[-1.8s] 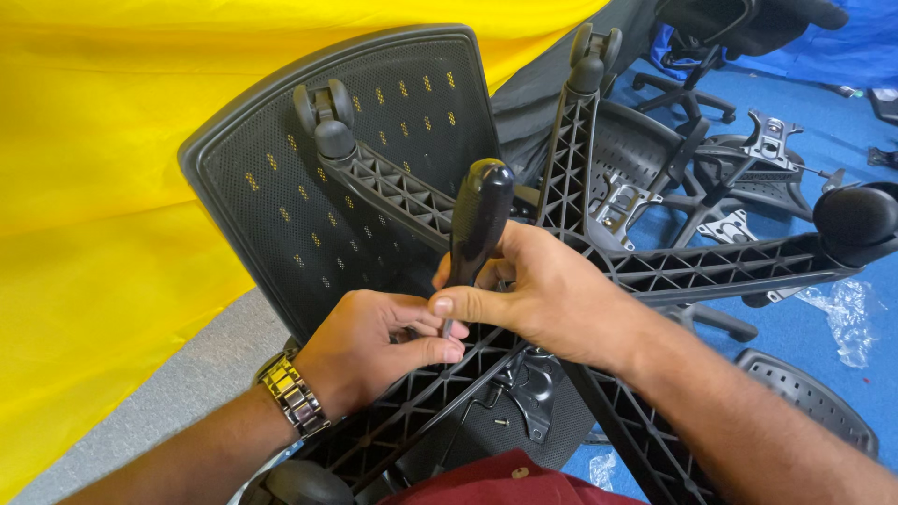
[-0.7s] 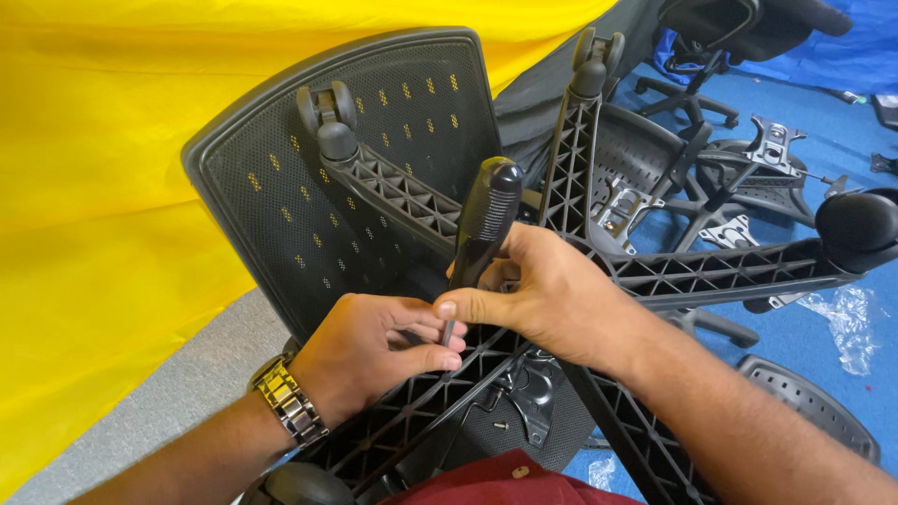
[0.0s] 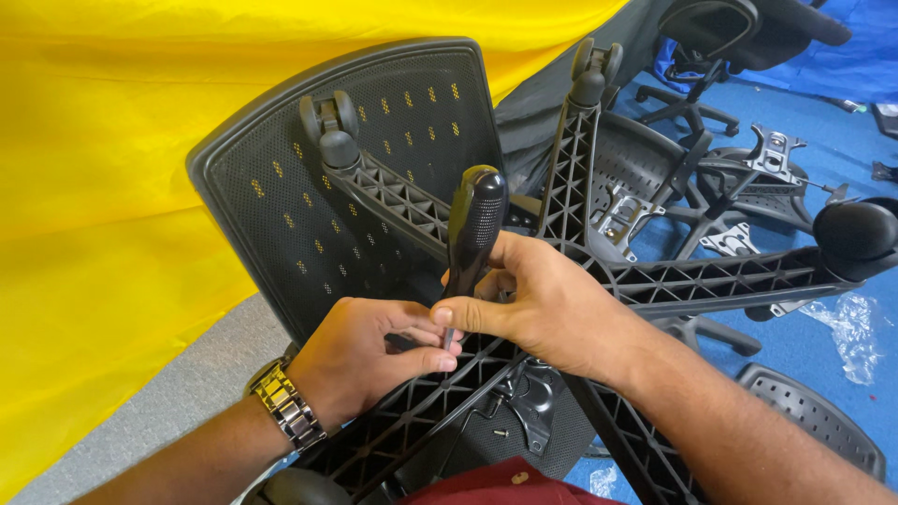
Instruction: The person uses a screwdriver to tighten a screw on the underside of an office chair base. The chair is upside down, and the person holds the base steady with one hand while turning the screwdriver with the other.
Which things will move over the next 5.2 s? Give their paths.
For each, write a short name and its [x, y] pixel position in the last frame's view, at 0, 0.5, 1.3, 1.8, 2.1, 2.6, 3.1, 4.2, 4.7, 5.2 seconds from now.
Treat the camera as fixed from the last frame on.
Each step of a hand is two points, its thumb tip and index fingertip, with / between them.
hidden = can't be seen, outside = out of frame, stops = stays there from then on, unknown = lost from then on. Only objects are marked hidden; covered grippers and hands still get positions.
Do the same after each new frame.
right hand: [445, 314]/[458, 291] [446, 309]/[454, 284] [447, 306]/[435, 287] [447, 311]/[428, 277] [436, 319]/[444, 292] [443, 310]/[453, 290] [456, 299]/[437, 268] [452, 304]/[442, 275] [448, 300]/[439, 271] [448, 310]/[447, 293]

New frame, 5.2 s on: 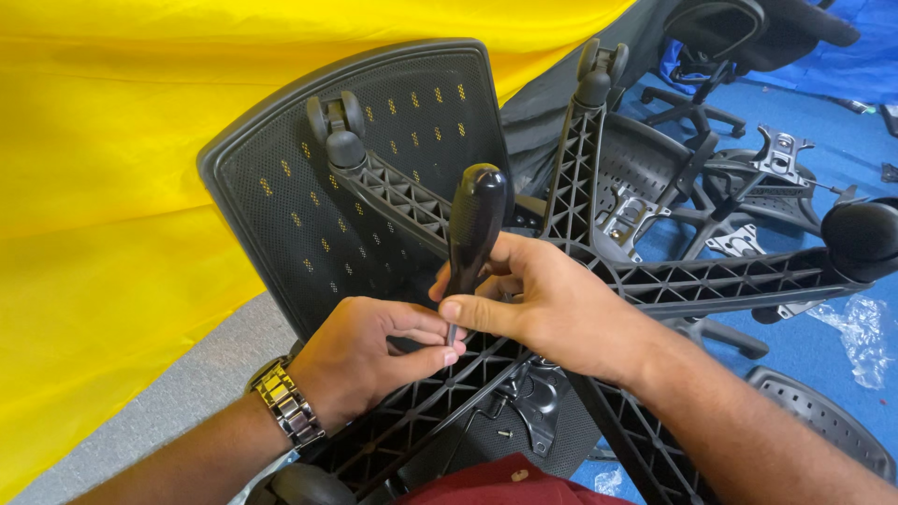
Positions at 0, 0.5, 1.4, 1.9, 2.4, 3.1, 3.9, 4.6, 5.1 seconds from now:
black-handled screwdriver: [471, 236] [458, 235] [462, 237] [454, 233] [461, 230] [470, 240] [460, 234] [459, 232] [449, 237]
right hand: [450, 310]/[449, 293] [443, 312]/[440, 295] [442, 313]/[444, 285] [443, 311]/[445, 298] [453, 304]/[457, 297] [442, 316]/[443, 288] [461, 310]/[430, 284] [450, 309]/[442, 295] [441, 314]/[432, 296]

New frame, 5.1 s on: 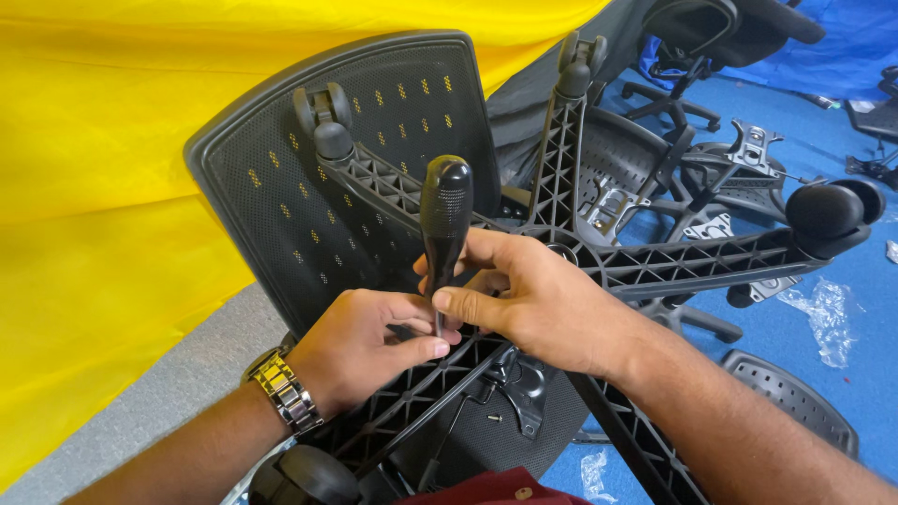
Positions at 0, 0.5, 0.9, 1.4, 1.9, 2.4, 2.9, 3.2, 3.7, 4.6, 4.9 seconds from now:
black-handled screwdriver: [443, 227] [435, 230] [441, 228] [452, 231] [459, 239] [458, 239] [463, 237] [450, 232] [449, 229] [486, 209] [544, 175]
left hand: [443, 347]/[450, 336] [437, 344]/[450, 333] [431, 345]/[443, 338] [439, 343]/[448, 337] [440, 345]/[444, 336] [442, 346]/[431, 341] [443, 350]/[444, 338] [438, 346]/[446, 344] [439, 344]/[450, 334] [442, 349]/[451, 315] [449, 346]/[459, 307]
right hand: [435, 303]/[426, 286] [438, 306]/[431, 294] [440, 314]/[412, 272] [445, 312]/[425, 282] [435, 315]/[423, 284] [433, 318]/[430, 293] [435, 313]/[431, 289] [436, 307]/[412, 286] [439, 309]/[417, 276] [459, 277]/[450, 257] [501, 242]/[490, 224]

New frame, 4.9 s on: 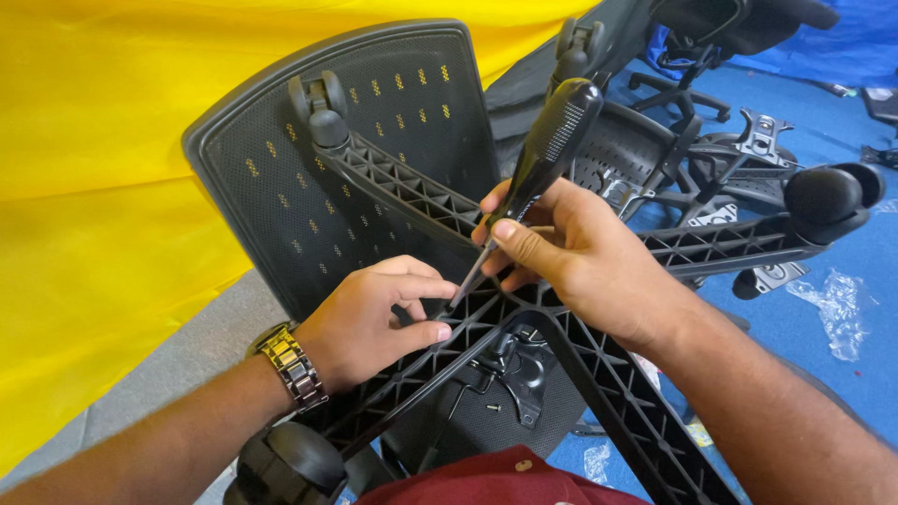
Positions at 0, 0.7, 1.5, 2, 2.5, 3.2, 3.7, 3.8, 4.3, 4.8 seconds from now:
black-handled screwdriver: [540, 161] [487, 208] [485, 206] [474, 212] [470, 202] [464, 215] [451, 207] [460, 210] [471, 214] [466, 218]
left hand: [446, 337]/[456, 297] [465, 321]/[463, 300] [464, 320]/[460, 308] [460, 315]/[457, 303] stops
right hand: [497, 230]/[486, 213] [460, 274]/[453, 253] [462, 269]/[445, 246] [451, 277]/[443, 260] [452, 274]/[441, 247] [448, 287]/[446, 266] [447, 284]/[466, 263] [443, 284]/[444, 246] [441, 280]/[443, 255] [444, 285]/[445, 262]

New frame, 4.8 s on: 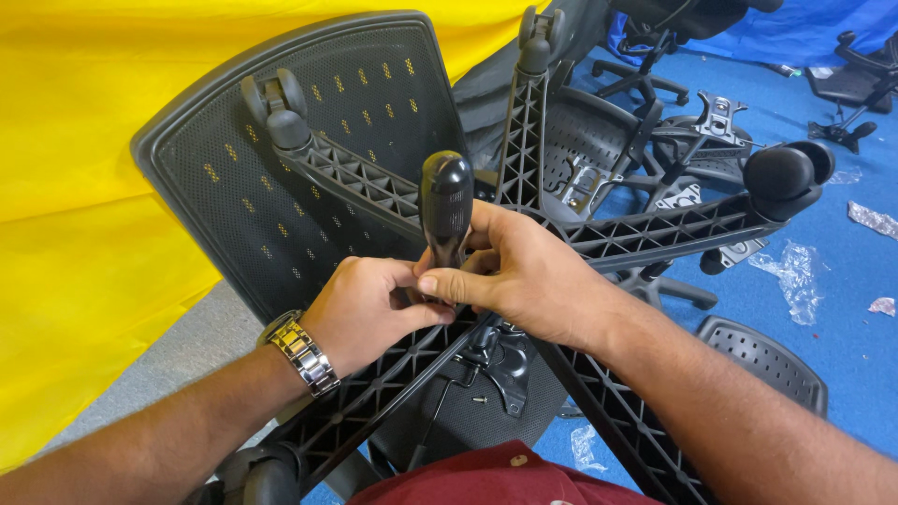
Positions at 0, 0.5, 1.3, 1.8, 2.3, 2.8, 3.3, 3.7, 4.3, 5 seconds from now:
right hand: [427, 287]/[427, 263] [429, 282]/[432, 258] [434, 278]/[425, 249] [435, 280]/[431, 232] [435, 284]/[443, 246] [434, 283]/[437, 263] [433, 274]/[430, 246] [431, 281]/[426, 256] [425, 288]/[427, 259] [433, 277]/[422, 249]

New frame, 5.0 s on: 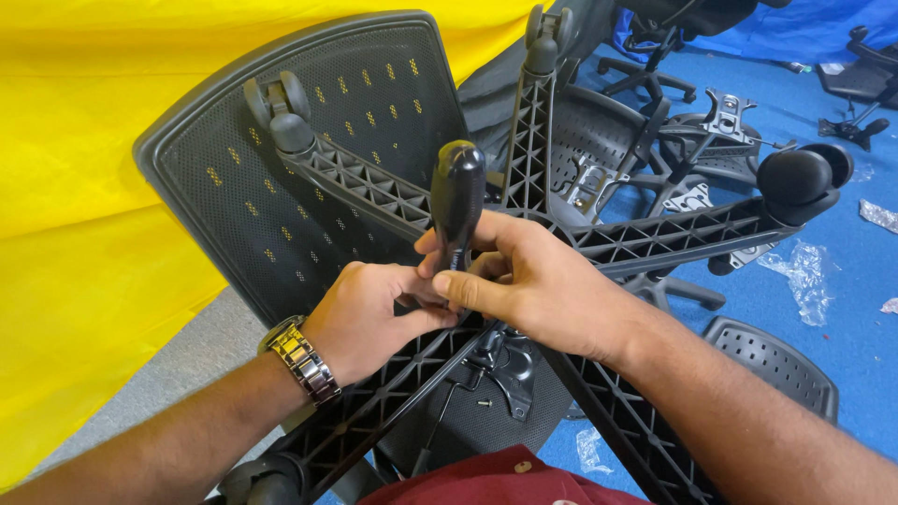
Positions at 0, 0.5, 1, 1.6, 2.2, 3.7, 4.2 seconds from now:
black-handled screwdriver: [456, 210] [460, 210] [456, 215] [458, 207] [469, 211] [479, 214] [461, 205]
right hand: [437, 284]/[426, 255] [435, 285]/[424, 256] [435, 285]/[432, 263] [441, 282]/[428, 252] [445, 287]/[431, 253] [446, 277]/[453, 246] [460, 276]/[444, 250]

